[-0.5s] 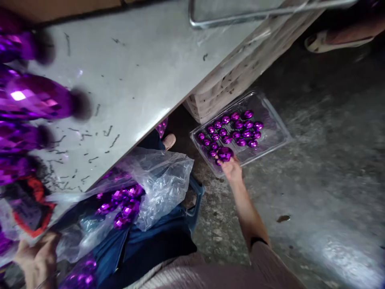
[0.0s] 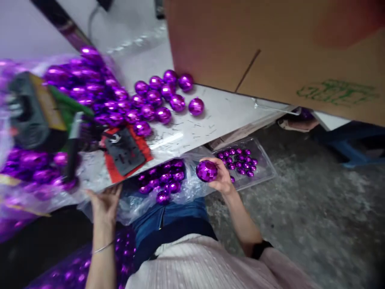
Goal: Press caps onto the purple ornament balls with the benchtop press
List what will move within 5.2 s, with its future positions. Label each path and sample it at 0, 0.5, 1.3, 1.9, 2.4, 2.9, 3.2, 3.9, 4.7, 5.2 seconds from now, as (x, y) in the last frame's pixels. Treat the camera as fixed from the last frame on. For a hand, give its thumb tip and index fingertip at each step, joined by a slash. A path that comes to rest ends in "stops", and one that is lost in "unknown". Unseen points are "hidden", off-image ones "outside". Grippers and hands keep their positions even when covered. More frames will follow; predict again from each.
purple faceted ornament ball: (206, 170) (131, 193) (139, 187) (142, 187) (146, 185) (158, 182) (161, 180) (165, 176) (222, 157) hidden
left hand: (87, 182)/(108, 180) (139, 202)/(136, 177) (149, 194)/(137, 181) (147, 197)/(140, 182) (143, 193)/(146, 176) (154, 187)/(159, 171) (157, 185)/(161, 171) (162, 181)/(164, 167) (154, 188)/(155, 174) (55, 188)/(54, 183)
right hand: (207, 186)/(204, 161) (140, 204)/(139, 181) (151, 192)/(146, 178) (154, 191)/(154, 181) (157, 191)/(155, 179) (163, 188)/(162, 172) (166, 187)/(166, 171) (170, 183)/(170, 170) (213, 162)/(224, 153) unknown

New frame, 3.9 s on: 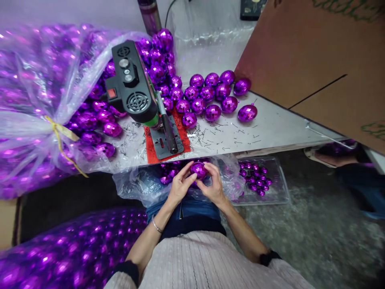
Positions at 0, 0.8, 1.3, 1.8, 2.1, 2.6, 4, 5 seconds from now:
purple faceted ornament ball: (199, 170) (257, 169) hidden hidden hidden hidden hidden hidden
purple faceted ornament ball: (112, 129) (112, 129) (112, 129) (112, 129) (113, 129) (101, 124) (167, 137) (168, 138)
press lever with black grip: (169, 135) (169, 135) (169, 135) (169, 135) (169, 135) (169, 135) (169, 135) (184, 151)
left hand: (198, 175)/(195, 161) (187, 179)/(186, 166) (106, 152)/(104, 148) (104, 139)/(96, 129) (122, 131)/(109, 124) (112, 128)/(101, 115) (174, 143)/(165, 129) (176, 145)/(166, 130)
right hand: (196, 179)/(202, 166) (245, 170)/(256, 164) unknown

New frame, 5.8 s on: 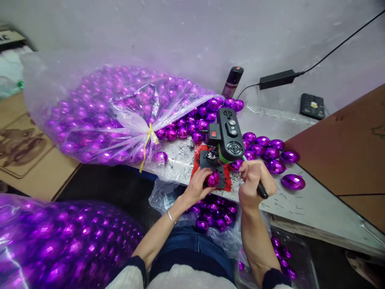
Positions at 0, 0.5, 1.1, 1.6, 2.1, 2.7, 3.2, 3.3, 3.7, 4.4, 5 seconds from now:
purple faceted ornament ball: (161, 159) (159, 156) (191, 164) (201, 166) (212, 163) (219, 167) (217, 165) (218, 165) (217, 164) (217, 166) (214, 205)
press lever with black grip: (257, 184) (249, 188) (249, 188) (258, 183) (260, 181) (257, 186) (245, 188) (248, 189) (244, 189) (254, 187) (250, 188)
left hand: (217, 191)/(214, 173) (167, 158)/(167, 150) (186, 162)/(186, 157) (196, 163)/(195, 159) (214, 170)/(206, 160) (220, 178)/(212, 163) (219, 178)/(213, 163) (219, 178)/(213, 164) (219, 178)/(213, 164) (218, 180)/(214, 165) (198, 137)/(195, 132)
right hand: (250, 168)/(237, 174) (243, 174)/(235, 181) (241, 174)/(234, 180) (249, 166)/(239, 175) (250, 163)/(240, 174) (245, 170)/(237, 178) (240, 179)/(233, 184) (241, 178)/(234, 184) (242, 181)/(232, 184) (245, 172)/(236, 182) (244, 173)/(236, 183)

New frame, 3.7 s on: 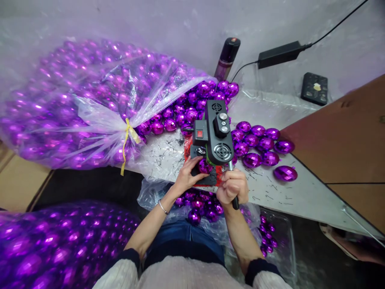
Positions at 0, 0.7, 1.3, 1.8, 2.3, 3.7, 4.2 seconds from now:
purple faceted ornament ball: (205, 166) (204, 171) (198, 221) (198, 221) hidden hidden hidden
purple faceted ornament ball: (187, 129) (187, 129) (183, 126) (184, 146) (198, 160) (205, 163) (204, 189)
press lever with black grip: (233, 194) (245, 193) (240, 194) (247, 194) (252, 192) (231, 190) (246, 192)
left hand: (209, 175)/(204, 159) (209, 176)/(205, 160) (187, 129)/(183, 123) (189, 148)/(183, 138) (201, 166)/(195, 153) (209, 173)/(204, 157) (205, 201)/(199, 174)
right hand: (232, 185)/(221, 186) (236, 176)/(226, 185) (234, 178)/(225, 186) (237, 174)/(227, 184) (244, 169)/(230, 179) (228, 185)/(218, 185) (240, 174)/(229, 184)

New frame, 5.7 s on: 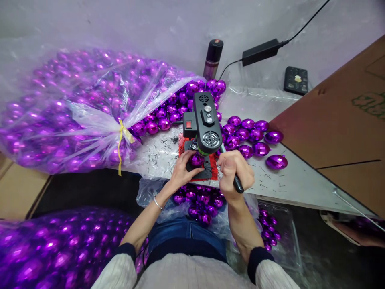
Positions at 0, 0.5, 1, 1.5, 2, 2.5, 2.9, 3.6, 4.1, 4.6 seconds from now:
purple faceted ornament ball: (197, 160) (198, 160) (199, 160) (197, 169) hidden hidden hidden hidden hidden hidden
purple faceted ornament ball: (164, 124) (164, 124) (164, 124) (164, 124) (164, 125) (170, 129) (189, 157) (197, 160) stops
press lever with black grip: (235, 177) (229, 179) (223, 181) (237, 176) (232, 179) (231, 179) (231, 177) (231, 179) (228, 181) (223, 181)
left hand: (202, 168)/(196, 152) (204, 167)/(197, 152) (205, 168)/(197, 153) (204, 179)/(200, 162) (171, 129)/(164, 121) (175, 130)/(168, 124) (192, 159)/(187, 150) (200, 167)/(195, 152) (205, 167)/(199, 154) (206, 168)/(200, 154)
right hand: (225, 160)/(217, 171) (222, 166)/(214, 173) (221, 174)/(212, 176) (226, 160)/(218, 171) (223, 163)/(217, 174) (221, 164)/(216, 174) (223, 163)/(216, 174) (222, 164)/(216, 173) (220, 168)/(214, 174) (220, 174)/(212, 176)

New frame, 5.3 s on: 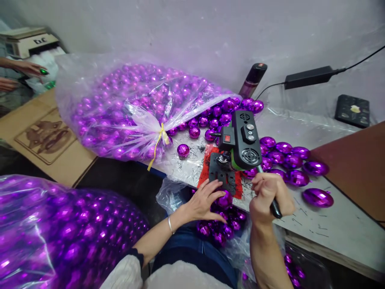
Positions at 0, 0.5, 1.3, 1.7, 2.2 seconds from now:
purple faceted ornament ball: (183, 151) (188, 149) (222, 171) stops
press lever with black grip: (271, 200) (266, 200) (268, 200) (266, 200) (246, 194)
left hand: (226, 220)/(226, 192) (194, 149)/(187, 144) (226, 179)/(219, 165) (227, 182)/(221, 166) (227, 183)/(221, 166)
right hand: (265, 180)/(252, 190) (258, 182)/(249, 192) (258, 182)/(248, 189) (257, 183)/(247, 189) (244, 192)/(236, 192)

